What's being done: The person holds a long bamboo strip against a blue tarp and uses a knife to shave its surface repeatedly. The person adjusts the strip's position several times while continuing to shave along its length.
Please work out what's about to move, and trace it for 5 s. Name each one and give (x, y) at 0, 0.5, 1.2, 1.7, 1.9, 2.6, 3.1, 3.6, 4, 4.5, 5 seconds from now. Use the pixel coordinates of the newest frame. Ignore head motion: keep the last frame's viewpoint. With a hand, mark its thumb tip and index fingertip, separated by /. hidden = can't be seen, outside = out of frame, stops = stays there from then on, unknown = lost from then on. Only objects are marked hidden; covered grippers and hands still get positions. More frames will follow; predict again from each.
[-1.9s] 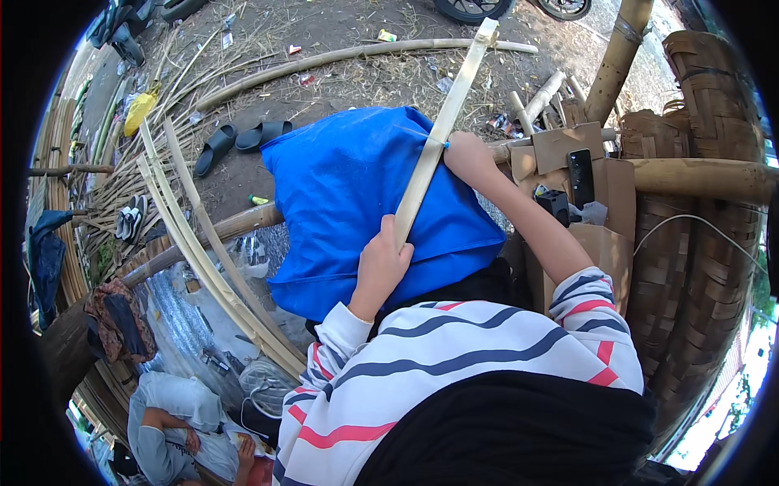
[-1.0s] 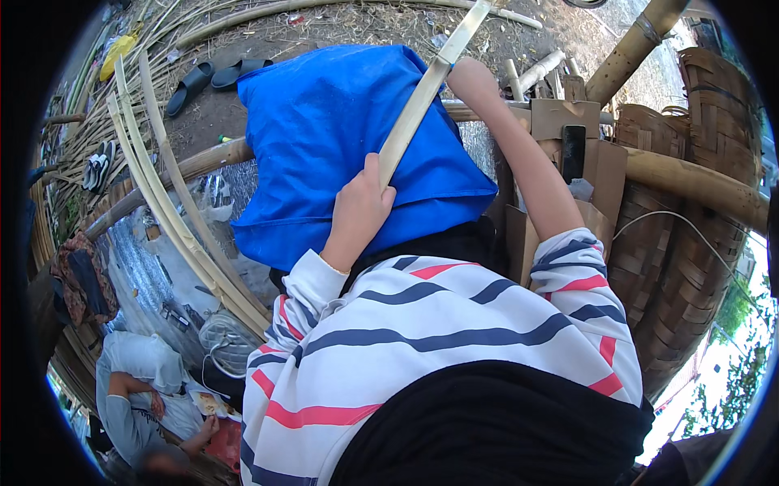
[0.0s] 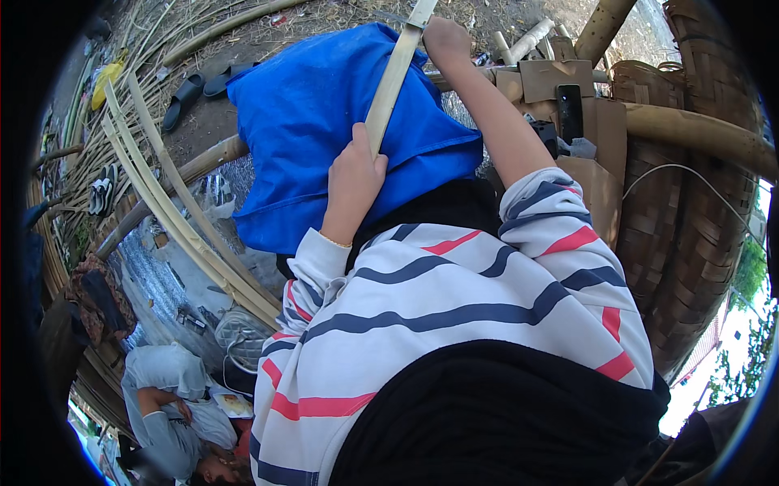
long pale bamboo strip: (393, 75) (409, 83) (416, 74) (417, 70) (420, 74) (422, 72) (419, 68) (428, 71) (428, 65) stops
knife with blue handle: (417, 27) (474, 5) (462, 16) outside outside outside (469, 2) outside outside (490, 8) (429, 65)
left hand: (380, 162)/(365, 142) (380, 179)/(366, 156) (376, 180)/(367, 157) (373, 181)/(366, 160) (376, 177)/(369, 156) (375, 179)/(368, 160) (376, 175)/(366, 157) (376, 173)/(369, 156) (374, 175)/(366, 159) (376, 174)/(367, 158) (377, 169)/(369, 152)
right hand: (444, 27)/(445, 30) (465, 16)/(472, 27) (494, 4)/(497, 5) outside outside outside outside (512, 6)/(514, 8) (543, 1)/(544, 2) (490, 15)/(496, 19) (435, 68)/(442, 78)

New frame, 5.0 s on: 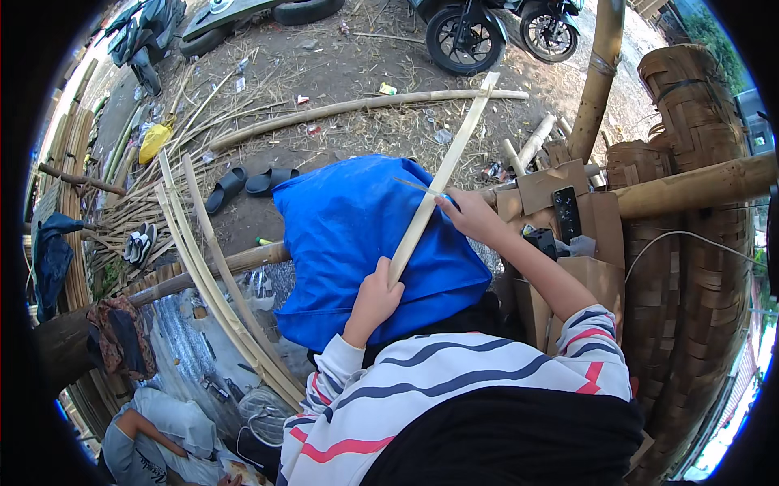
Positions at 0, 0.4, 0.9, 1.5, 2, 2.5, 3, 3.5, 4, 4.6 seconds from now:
long pale bamboo strip: (435, 192) (426, 210) (427, 214) (429, 212) (416, 236) (398, 269) (413, 258) (428, 224) (431, 220) (432, 218)
knife with blue handle: (436, 193) (440, 182) (436, 190) (458, 179) (462, 180) (458, 178) (482, 163) (455, 178) (429, 233) (437, 212)
left hand: (397, 284)/(390, 269) (400, 281)/(390, 270) (401, 283)/(390, 272) (402, 283)/(391, 271) (393, 300)/(374, 276) (360, 358)/(338, 347) (375, 344)/(361, 331) (415, 286)/(394, 286) (417, 280)/(399, 282) (419, 279)/(398, 283)
right hand: (440, 197)/(447, 203) (444, 189)/(454, 199) (443, 203)/(460, 204) (457, 189)/(473, 196) (463, 186)/(465, 198) (453, 192)/(460, 202) (468, 172)/(475, 183) (466, 187)/(471, 205) (436, 244)/(453, 246) (441, 219)/(455, 227)

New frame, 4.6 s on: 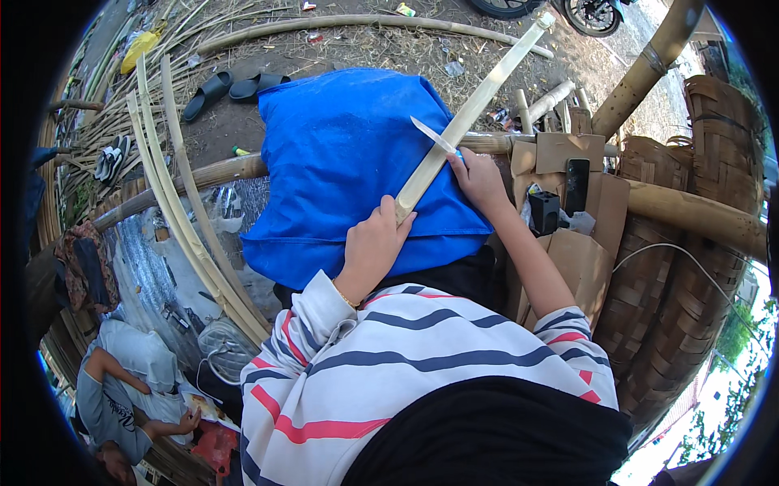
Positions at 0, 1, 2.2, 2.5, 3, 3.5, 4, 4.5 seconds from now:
knife with blue handle: (446, 145) (449, 124) (511, 93) (507, 91) (437, 148) (472, 113) (453, 132) (476, 103)
right hand: (449, 154)/(461, 166) (451, 139)/(461, 147) (478, 130)/(492, 134) (498, 107)/(507, 121) (446, 155)/(462, 158) (471, 127)/(486, 138) (464, 138)/(477, 147) (476, 120)/(489, 133)

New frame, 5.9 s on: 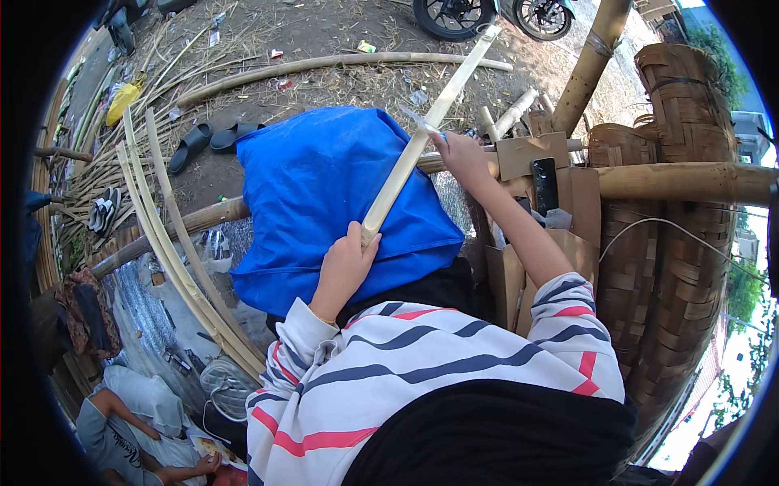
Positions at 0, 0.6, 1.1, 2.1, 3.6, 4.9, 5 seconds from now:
knife with blue handle: (430, 129) (436, 125) (423, 137) (433, 112) (424, 101) (463, 79) (449, 88)
left hand: (378, 237)/(358, 241) (380, 238)/(360, 242) (376, 240)/(357, 244) (370, 236)/(353, 247) (360, 237)/(351, 251) stops
right hand: (431, 137)/(446, 148) (437, 129)/(452, 143) (428, 139)/(441, 150) (435, 120)/(447, 130) (427, 106)/(437, 122) (465, 84)/(469, 104) (454, 91)/(459, 109)

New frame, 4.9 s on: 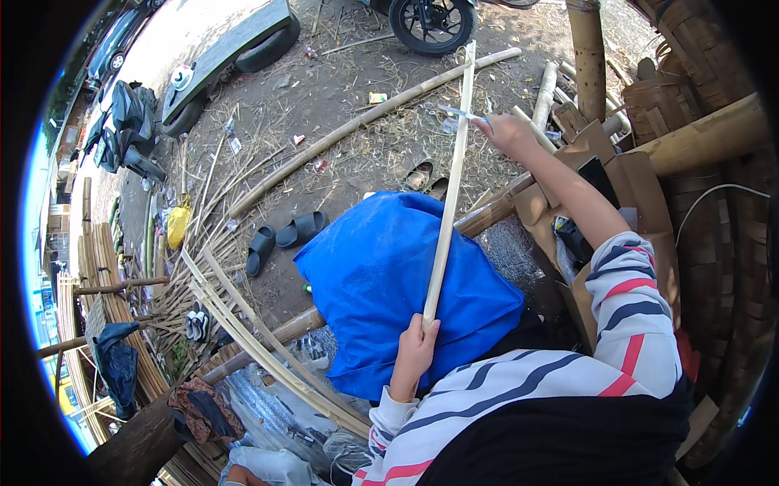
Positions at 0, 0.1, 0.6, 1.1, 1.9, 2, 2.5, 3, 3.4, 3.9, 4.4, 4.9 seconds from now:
long pale bamboo strip: (443, 243) (441, 242) (435, 244) (439, 243) (437, 284) (446, 268) (455, 242) stops
knife with blue handle: (469, 115) (460, 132) (442, 145) (458, 108) (480, 195) (475, 192) (451, 251) (460, 211) (451, 247) (465, 198) (485, 181) (464, 225)
left hand: (437, 320)/(427, 331) (435, 320)/(425, 331) (434, 321)/(427, 333) (437, 329)/(425, 337) (457, 305)/(434, 276) (465, 283)/(446, 271) (459, 270)/(445, 272) (461, 270)/(445, 275) (461, 273)/(445, 277) (458, 273)/(445, 275) (458, 277)/(443, 280) (456, 276)/(443, 282)
right hand: (472, 122)/(488, 137) (465, 136)/(481, 148) (442, 147)/(461, 160) (464, 109)/(466, 130) (461, 216)/(480, 242) (466, 211)/(482, 235) (459, 264)/(480, 257) (468, 231)/(490, 231) (462, 252)/(484, 246) (471, 213)/(493, 213) (481, 205)/(501, 204) (474, 223)/(493, 216)

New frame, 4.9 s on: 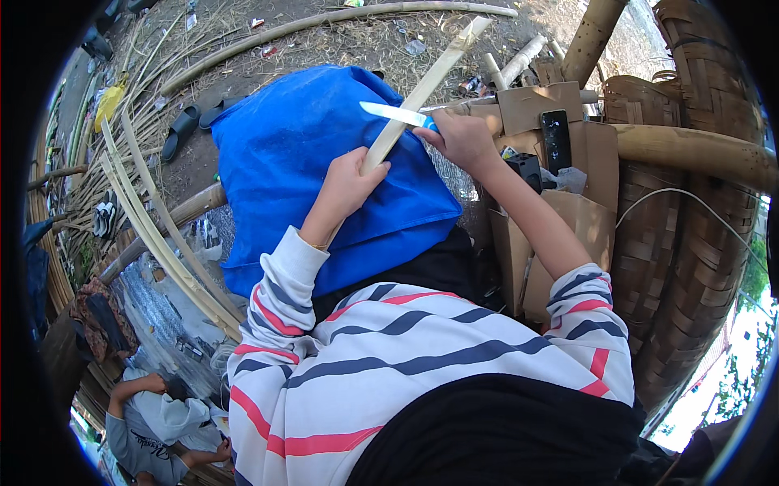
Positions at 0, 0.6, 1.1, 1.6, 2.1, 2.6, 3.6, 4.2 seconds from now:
knife with blue handle: (411, 118) (468, 60) (447, 75) (446, 85) (398, 125) (409, 133) (432, 88) (394, 136)
left hand: (387, 167)/(370, 173) (390, 167)/(370, 172) (390, 168)/(370, 173) (390, 163)/(371, 168) (391, 163)/(375, 167) (393, 161)/(379, 159) (392, 165)/(376, 163) (388, 166)/(376, 166)
right hand: (424, 117)/(444, 120) (464, 71)/(487, 82) (462, 72)/(482, 81) (464, 78)/(484, 86) (405, 138)/(420, 129) (419, 148)/(425, 144) (439, 99)/(449, 110) (411, 135)/(420, 140)

